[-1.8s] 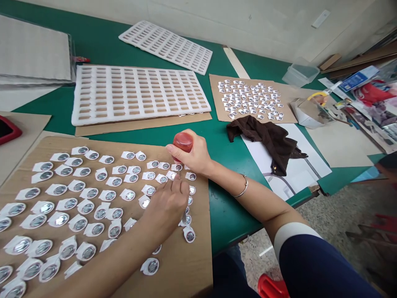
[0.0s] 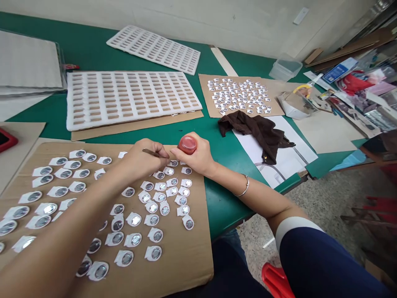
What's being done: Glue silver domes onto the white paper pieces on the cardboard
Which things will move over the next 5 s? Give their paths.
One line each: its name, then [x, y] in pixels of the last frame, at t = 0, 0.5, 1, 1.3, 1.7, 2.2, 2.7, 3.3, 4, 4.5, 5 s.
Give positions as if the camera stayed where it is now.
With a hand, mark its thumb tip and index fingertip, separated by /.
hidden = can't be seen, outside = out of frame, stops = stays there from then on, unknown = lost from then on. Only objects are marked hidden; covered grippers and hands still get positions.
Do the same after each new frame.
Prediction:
red squeeze glue bottle: [187, 146] [197, 150] [197, 150] [196, 150] [195, 151] [194, 152] [195, 151] [194, 152] [194, 152] [194, 152] [191, 153]
right hand: [170, 150]/[181, 144] [179, 154]/[188, 149] [179, 153]/[188, 150] [179, 154]/[188, 150] [178, 155]/[187, 151] [177, 157]/[186, 153] [178, 156]/[187, 152] [177, 157]/[186, 154] [177, 157]/[186, 154] [175, 159]/[185, 155] [172, 159]/[182, 155]

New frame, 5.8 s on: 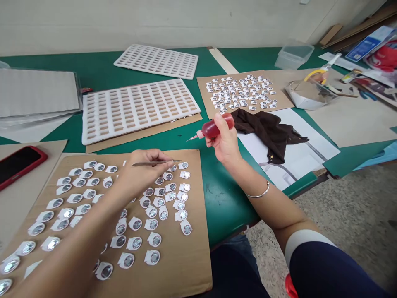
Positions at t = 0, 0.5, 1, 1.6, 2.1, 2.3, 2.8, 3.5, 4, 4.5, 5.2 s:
red squeeze glue bottle: [215, 127] [219, 125] [217, 127] [212, 131] [215, 129] [215, 129] [213, 130] [185, 145] [183, 149] stops
metal tweezers: [156, 162] [168, 163] [169, 163] [169, 166] [167, 165] [167, 164] [171, 165] [189, 191] [191, 195] stops
left hand: [176, 162]/[171, 162] [183, 165]/[180, 166] [182, 164]/[179, 167] [181, 169]/[179, 171] [180, 166]/[177, 169] [181, 165]/[178, 168] [180, 167]/[179, 169] [176, 188]/[186, 189] [180, 185]/[187, 186] stops
right hand: [220, 111]/[211, 126] [226, 109]/[216, 125] [219, 112]/[214, 125] [210, 116]/[209, 124] [215, 114]/[210, 122] [215, 113]/[211, 122] [215, 114]/[209, 123] [169, 149]/[182, 144] [167, 156]/[178, 149] stops

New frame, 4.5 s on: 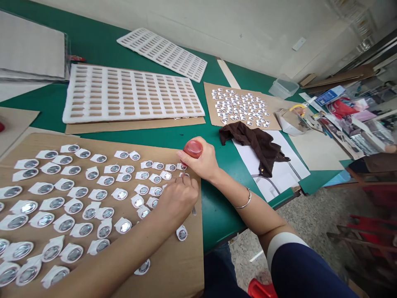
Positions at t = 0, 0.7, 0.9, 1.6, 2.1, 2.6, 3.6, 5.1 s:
red squeeze glue bottle: [192, 150] [193, 149] [194, 148] [194, 148] [196, 147] [198, 147] [206, 153] [211, 160]
metal tweezers: [190, 197] [191, 197] [191, 196] [190, 197] [189, 196] [189, 196] [170, 163] [168, 166]
left hand: [182, 186]/[187, 188] [181, 186]/[187, 189] [181, 186]/[187, 190] [180, 186]/[187, 191] [179, 187]/[186, 190] [177, 186]/[185, 190] [182, 169]/[179, 171] [181, 170]/[177, 171]
right hand: [176, 153]/[187, 149] [177, 152]/[188, 148] [177, 151]/[189, 148] [179, 150]/[190, 147] [180, 148]/[192, 145] [183, 147]/[194, 145] [191, 160]/[199, 154] [195, 163]/[203, 158]

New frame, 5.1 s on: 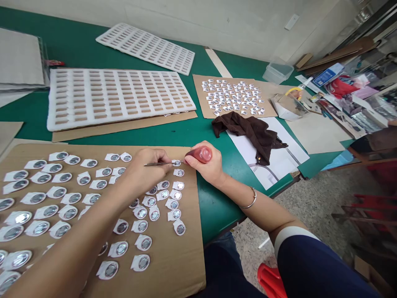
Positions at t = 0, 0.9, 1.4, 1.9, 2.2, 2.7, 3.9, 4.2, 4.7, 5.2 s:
red squeeze glue bottle: [201, 154] [199, 158] [199, 158] [199, 158] [199, 158] [199, 158] [196, 157] [197, 157] [235, 130] [240, 127]
metal tweezers: [159, 164] [159, 163] [159, 163] [159, 163] [159, 164] [159, 164] [158, 163] [158, 163] [143, 160] outside
left hand: [172, 167]/[169, 169] [172, 166]/[170, 168] [171, 166]/[170, 169] [171, 167]/[169, 169] [171, 167]/[169, 168] [172, 166]/[170, 168] [171, 167]/[168, 169] [172, 166]/[169, 168] [174, 159]/[165, 158] outside
right hand: [185, 158]/[193, 153] [182, 162]/[191, 158] [182, 163]/[191, 158] [182, 163]/[191, 158] [182, 163]/[190, 158] [182, 163]/[190, 158] [179, 163]/[188, 159] [179, 164]/[188, 159] [249, 116]/[233, 124] [251, 117]/[238, 124]

